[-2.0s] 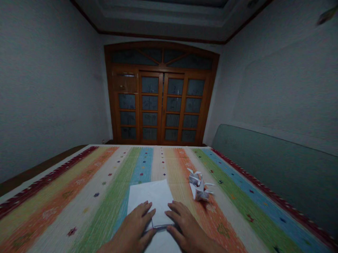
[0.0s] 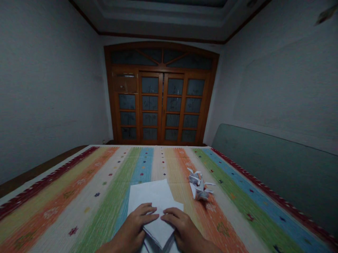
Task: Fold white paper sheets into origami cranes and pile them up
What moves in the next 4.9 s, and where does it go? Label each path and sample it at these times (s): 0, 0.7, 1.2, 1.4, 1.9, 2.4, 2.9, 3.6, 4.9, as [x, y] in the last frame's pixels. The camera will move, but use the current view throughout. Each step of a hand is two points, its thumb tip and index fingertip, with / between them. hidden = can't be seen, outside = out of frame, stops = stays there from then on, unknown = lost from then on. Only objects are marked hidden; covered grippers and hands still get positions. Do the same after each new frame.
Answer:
folded white origami paper: [160, 229] [158, 236] [158, 239] [158, 238] [157, 235] [158, 230] [159, 227] [159, 226] [158, 240]
left hand: [141, 230]/[160, 218] outside/[160, 214] [147, 252]/[157, 222] [145, 244]/[156, 223] [143, 226]/[151, 224] [148, 220]/[150, 221] [147, 227]/[156, 210] [153, 220]/[154, 201] [147, 235]/[156, 235]
right hand: [176, 236]/[159, 221] [170, 252]/[158, 217] [167, 249]/[160, 220] [168, 241]/[159, 225] [171, 231]/[162, 222] [168, 223]/[160, 216] [169, 223]/[162, 208] [171, 216]/[164, 202] [170, 240]/[157, 235]

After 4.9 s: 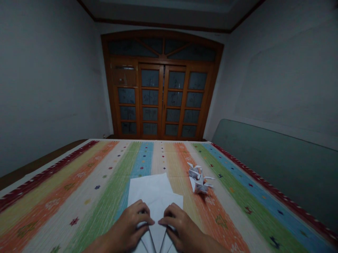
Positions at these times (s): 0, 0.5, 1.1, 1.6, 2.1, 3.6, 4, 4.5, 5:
folded white origami paper: [157, 231] [156, 234] [155, 233] [153, 235] [155, 235] [155, 237] [155, 237] [159, 235] [163, 218]
left hand: [147, 226]/[156, 227] [149, 235]/[160, 227] [152, 252]/[163, 212] outside/[161, 211] outside/[162, 216] [144, 236]/[155, 236] [145, 232]/[154, 234] [148, 237]/[154, 226] [149, 219]/[154, 205]
right hand: [169, 231]/[156, 227] [164, 243]/[157, 235] outside outside/[157, 250] [166, 242]/[161, 240] [158, 246]/[153, 238] [158, 246]/[153, 238] [164, 241]/[157, 229] [168, 220]/[169, 209]

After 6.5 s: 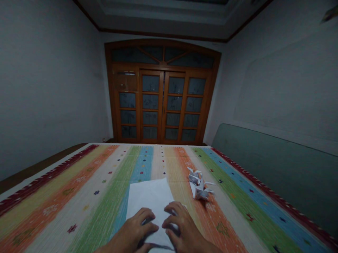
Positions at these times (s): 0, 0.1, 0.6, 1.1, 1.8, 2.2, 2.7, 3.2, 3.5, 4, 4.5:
left hand: [147, 246]/[159, 233] [147, 243]/[157, 235] [137, 237]/[152, 232] [136, 241]/[162, 224] [146, 225]/[156, 222] [146, 224]/[154, 208] [146, 224]/[154, 206] [147, 216]/[153, 202] [151, 223]/[155, 203] [149, 223]/[154, 215] [151, 222]/[148, 228]
right hand: [171, 232]/[163, 227] [171, 238]/[162, 228] [164, 244]/[157, 229] outside/[156, 232] [167, 228]/[161, 222] [168, 226]/[161, 208] [168, 225]/[161, 208] [167, 223]/[160, 211] [167, 223]/[160, 213] [165, 223]/[161, 209] [167, 225]/[162, 207]

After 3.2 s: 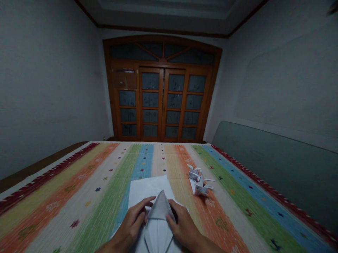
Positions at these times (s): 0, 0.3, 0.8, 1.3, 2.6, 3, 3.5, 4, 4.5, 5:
folded white origami paper: [159, 222] [160, 222] [159, 224] [157, 223] [158, 229] [158, 234] [155, 239] [154, 239] [156, 234] [156, 225]
left hand: [147, 212]/[154, 198] [151, 218]/[155, 199] [149, 218]/[154, 210] [151, 217]/[149, 223] [156, 226]/[155, 229] [152, 233]/[155, 230] [141, 240]/[151, 245] [144, 237]/[153, 241] [145, 238]/[151, 239] [146, 242]/[156, 232]
right hand: [167, 218]/[161, 207] [167, 218]/[161, 208] [166, 218]/[161, 204] [167, 219]/[163, 202] [165, 233]/[159, 218] [166, 232]/[160, 234] [162, 250]/[155, 248] outside [167, 239]/[157, 235] [170, 231]/[159, 227]

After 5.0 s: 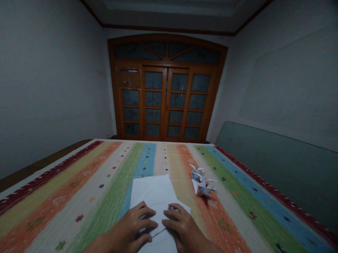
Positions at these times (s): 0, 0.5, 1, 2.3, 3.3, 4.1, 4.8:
folded white origami paper: [158, 223] [159, 223] [160, 220] [159, 220] [159, 221] [159, 217] [163, 208]
left hand: [147, 239]/[158, 230] [151, 235]/[159, 230] [150, 224]/[160, 216] [150, 223]/[155, 221] [150, 225]/[151, 217] [152, 216]/[150, 214] [159, 207]/[158, 213]
right hand: [171, 230]/[160, 225] [170, 227]/[162, 217] [171, 219]/[169, 211] [170, 224]/[164, 217] [170, 225]/[165, 214] [167, 220]/[166, 210] [171, 209]/[169, 205]

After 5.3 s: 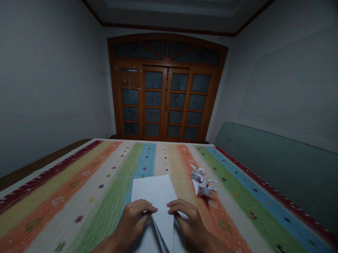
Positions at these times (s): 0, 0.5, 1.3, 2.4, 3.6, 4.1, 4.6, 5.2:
folded white origami paper: [164, 223] [159, 230] [161, 226] [160, 226] [159, 224] [161, 221] stops
left hand: [149, 214]/[158, 215] [147, 227]/[157, 227] [154, 225]/[156, 229] [151, 224]/[158, 227] [156, 229]/[160, 229] [152, 224]/[155, 229] [157, 222]/[155, 226] [157, 221]/[160, 228]
right hand: [176, 215]/[168, 217] [173, 233]/[161, 224] [169, 224]/[165, 223] [169, 227]/[161, 227] [168, 247]/[161, 230] [170, 227]/[167, 228] [170, 230]/[167, 225] [172, 235]/[169, 233]

